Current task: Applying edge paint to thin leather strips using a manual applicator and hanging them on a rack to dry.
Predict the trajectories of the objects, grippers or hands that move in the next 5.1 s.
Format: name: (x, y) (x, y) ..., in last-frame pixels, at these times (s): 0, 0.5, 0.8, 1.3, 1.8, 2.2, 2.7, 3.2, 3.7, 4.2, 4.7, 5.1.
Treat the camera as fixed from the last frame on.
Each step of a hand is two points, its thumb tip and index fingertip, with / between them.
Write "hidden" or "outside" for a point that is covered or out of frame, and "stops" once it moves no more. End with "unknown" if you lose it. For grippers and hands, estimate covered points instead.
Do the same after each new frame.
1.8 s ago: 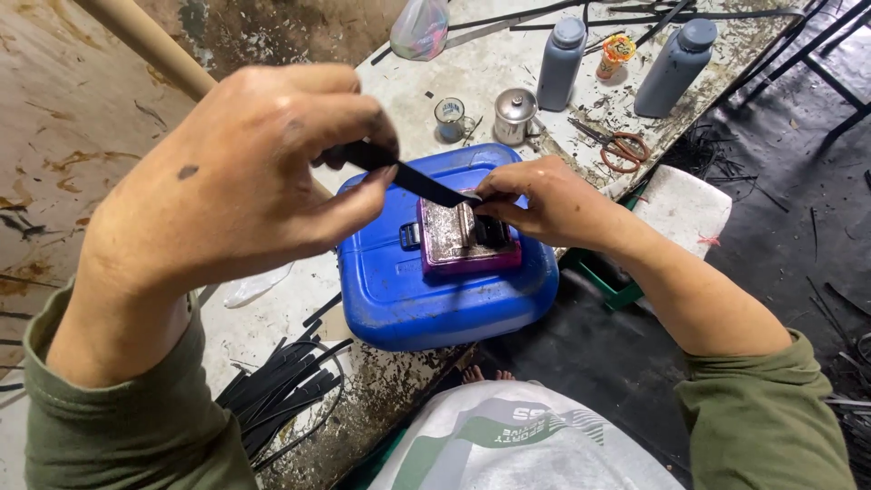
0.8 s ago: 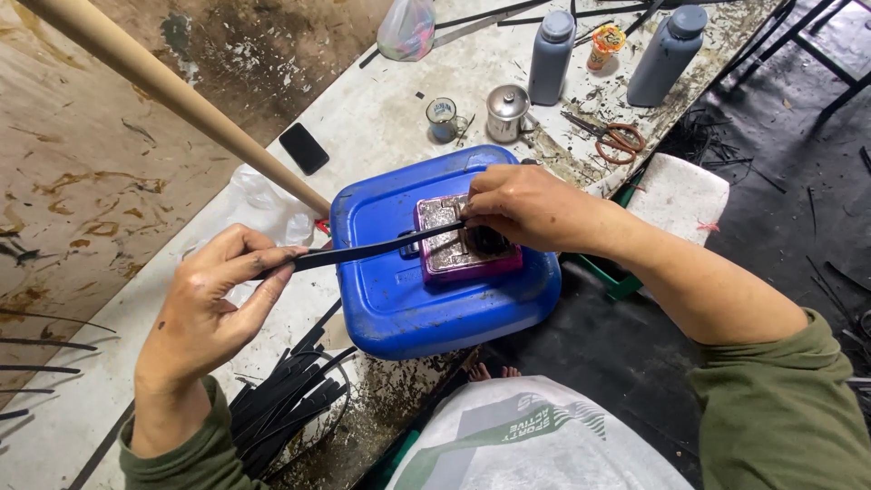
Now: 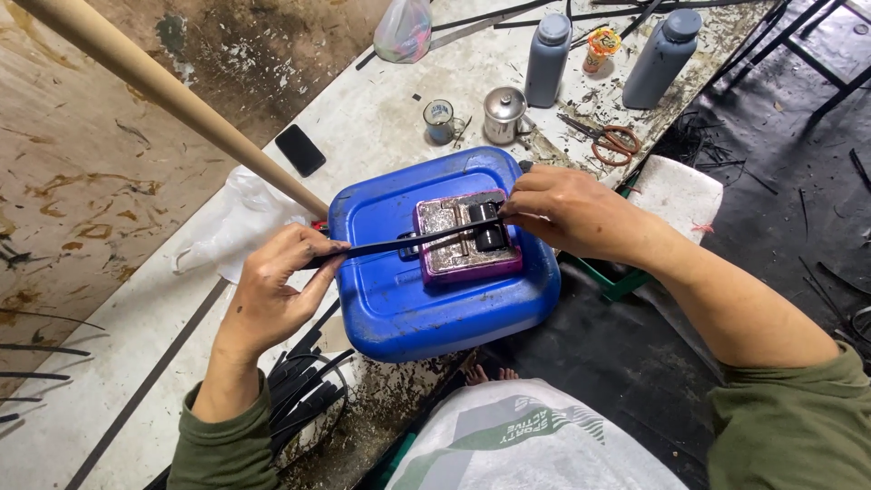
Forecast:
thin black leather strip: (367, 249) (396, 239) (406, 238) (432, 235) (454, 234) (468, 231) (434, 237) (454, 235) (481, 233) (460, 235) (458, 234) (484, 233)
left hand: (342, 255)/(348, 251) (371, 247)/(377, 247) (381, 246)/(388, 243) (404, 243)/(410, 241) (434, 243)/(441, 239) (464, 240)/(471, 236) (385, 244)/(396, 237) (420, 241)/(427, 237) (458, 240)/(465, 236) (435, 244)/(442, 232) (416, 239)/(419, 236) (450, 239)/(454, 238)
right hand: (509, 215)/(511, 219) (536, 217)/(542, 214) (543, 217)/(548, 214) (561, 212)/(563, 207) (533, 218)/(533, 206) (486, 230)/(493, 223) (490, 229)/(503, 225) (521, 226)/(531, 220) (528, 227)/(532, 217) (487, 228)/(498, 225) (509, 228)/(520, 224) (539, 227)/(549, 220)

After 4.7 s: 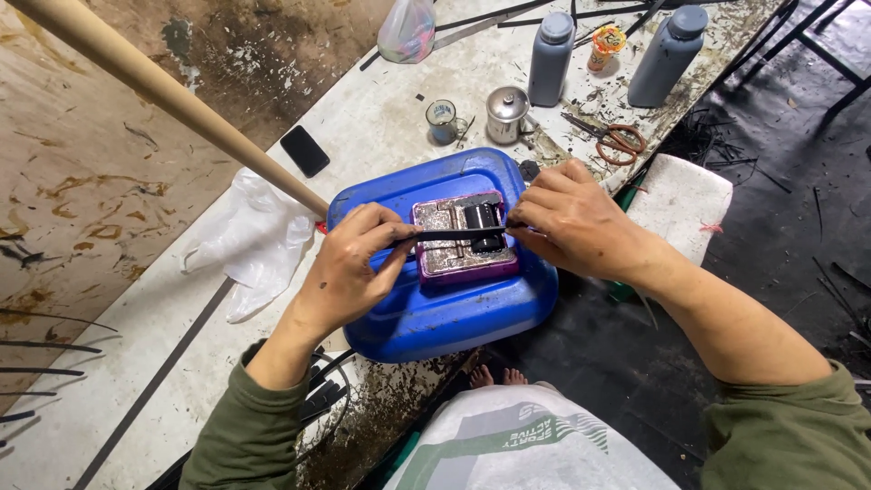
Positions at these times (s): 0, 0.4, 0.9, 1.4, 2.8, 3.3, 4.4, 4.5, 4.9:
thin black leather strip: (456, 234) (483, 232) (495, 229) (440, 238) (491, 231) (460, 239) (517, 236) (517, 235) (484, 231)
left hand: (414, 239)/(417, 236) (448, 239)/(452, 238) (476, 237)/(481, 235) (379, 244)/(384, 235) (475, 239)/(483, 236) (380, 241)/(384, 233) (464, 238)/(468, 237) (468, 237)/(472, 237) (455, 241)/(467, 238)
right hand: (508, 228)/(519, 224) (539, 227)/(549, 220) (509, 234)/(514, 221) (487, 228)/(506, 228) (493, 234)/(504, 228) (495, 231)/(510, 231) (568, 237)/(575, 230) (552, 241)/(558, 233) (497, 228)/(508, 226)

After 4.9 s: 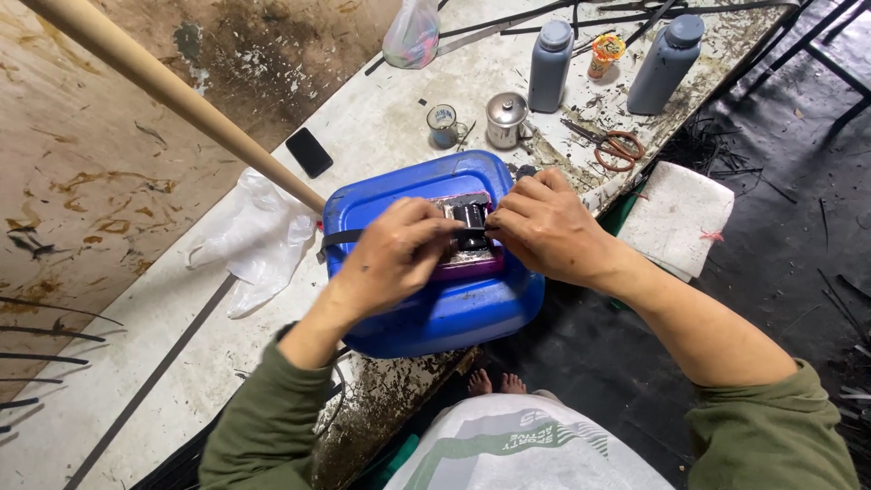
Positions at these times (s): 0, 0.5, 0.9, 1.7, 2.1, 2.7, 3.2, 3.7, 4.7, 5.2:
thin black leather strip: (476, 229) (477, 232) (501, 230) (470, 233) (475, 231) (507, 228) (471, 231) (481, 230) (471, 230) (489, 228)
left hand: (447, 237)/(459, 235) (406, 233)/(411, 231) (441, 233)/(447, 235) (413, 238)/(418, 229) (413, 228)/(416, 224) (456, 234)/(461, 232) (434, 237)/(442, 230) (421, 230)/(424, 229) (434, 232)/(445, 230) (432, 231)/(439, 232)
right hand: (489, 227)/(500, 224) (510, 228)/(520, 227) (545, 229)/(554, 227) (490, 225)/(503, 226) (511, 228)/(521, 227) (544, 234)/(550, 224) (484, 227)/(496, 228) (509, 225)/(521, 231) (482, 224)/(495, 226) (513, 222)/(526, 224)

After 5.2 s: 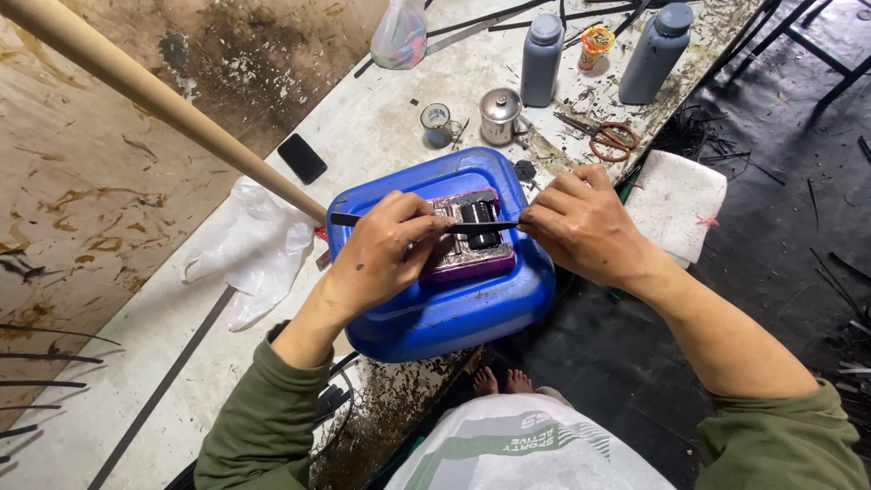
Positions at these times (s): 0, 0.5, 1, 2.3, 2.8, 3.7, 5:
thin black leather strip: (495, 226) (490, 223) (488, 225) (517, 216) (541, 205) (545, 195) (628, 214)
left hand: (439, 232)/(446, 233) (470, 231)/(477, 235) (423, 231)/(437, 234) (483, 216)/(478, 221) (506, 208)/(506, 212) (509, 210)/(513, 207) (578, 274)/(560, 268)
right hand: (519, 218)/(531, 219) (494, 222)/(501, 219) (507, 215)/(516, 219) (531, 203)/(540, 212) (568, 190)/(574, 200) (572, 180)/(582, 196) (634, 216)/(646, 228)

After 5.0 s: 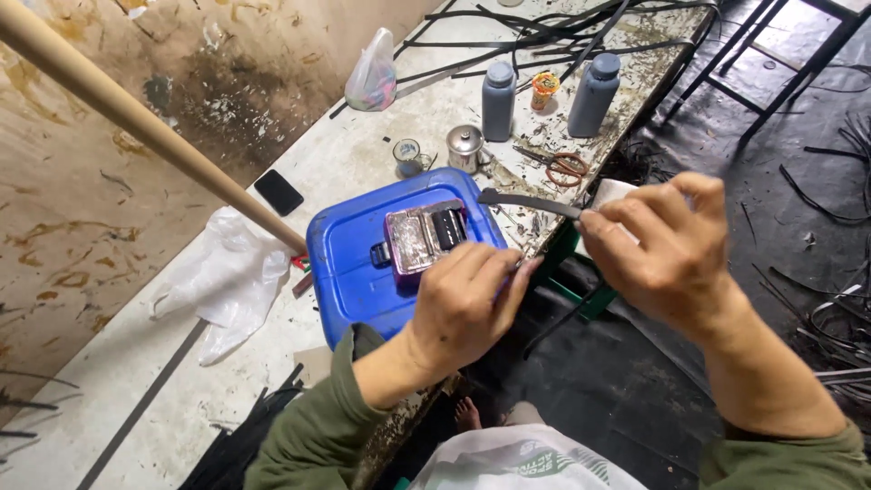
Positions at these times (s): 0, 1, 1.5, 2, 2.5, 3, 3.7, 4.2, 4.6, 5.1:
thin black leather strip: (572, 212) (572, 404) (532, 459) outside outside outside outside outside outside outside
left hand: (535, 265)/(520, 261) (520, 415)/(536, 430) outside outside outside outside outside outside outside outside
right hand: (576, 214)/(587, 223) (589, 407)/(593, 401) (566, 458)/(562, 449) outside outside outside outside (512, 487)/outside outside outside

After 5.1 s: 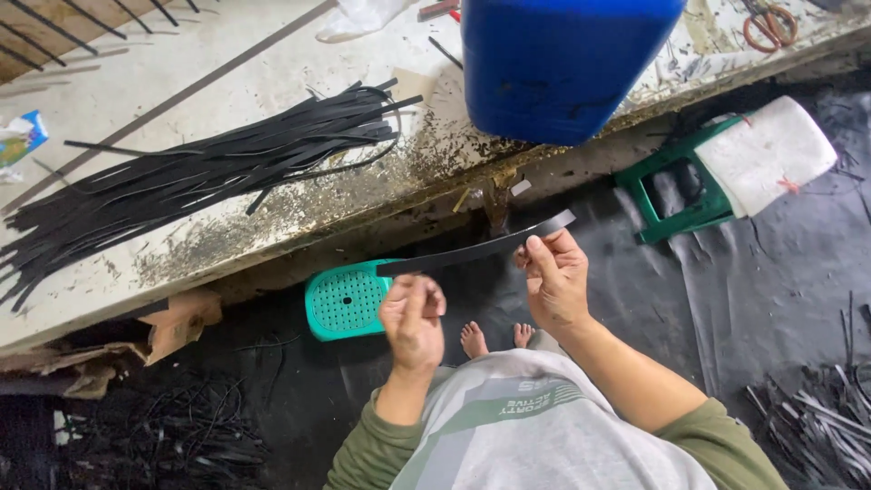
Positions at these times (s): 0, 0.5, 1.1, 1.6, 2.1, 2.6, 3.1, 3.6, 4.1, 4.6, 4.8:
thin black leather strip: (504, 244) (537, 235) (630, 219) (651, 201) (652, 197) (665, 183) (632, 187) (609, 203) (651, 187) (688, 164) (699, 159)
left hand: (421, 280)/(427, 289) (500, 251)/(506, 266) (496, 251)/(499, 261) (491, 256)/(490, 264) (481, 260)/(483, 264) (489, 264)/(494, 277) (605, 244)/(613, 247) (580, 226)/(590, 228) (534, 254)/(535, 264) stops
right hand: (531, 239)/(535, 241) (540, 241)/(541, 241) (691, 204)/(686, 215) (749, 176)/(740, 186) (747, 165)/(742, 177) (666, 188)/(673, 204) (631, 194)/(632, 205) (618, 207)/(624, 216) (708, 164)/(711, 163) (800, 122)/(792, 122) (807, 115)/(807, 114)

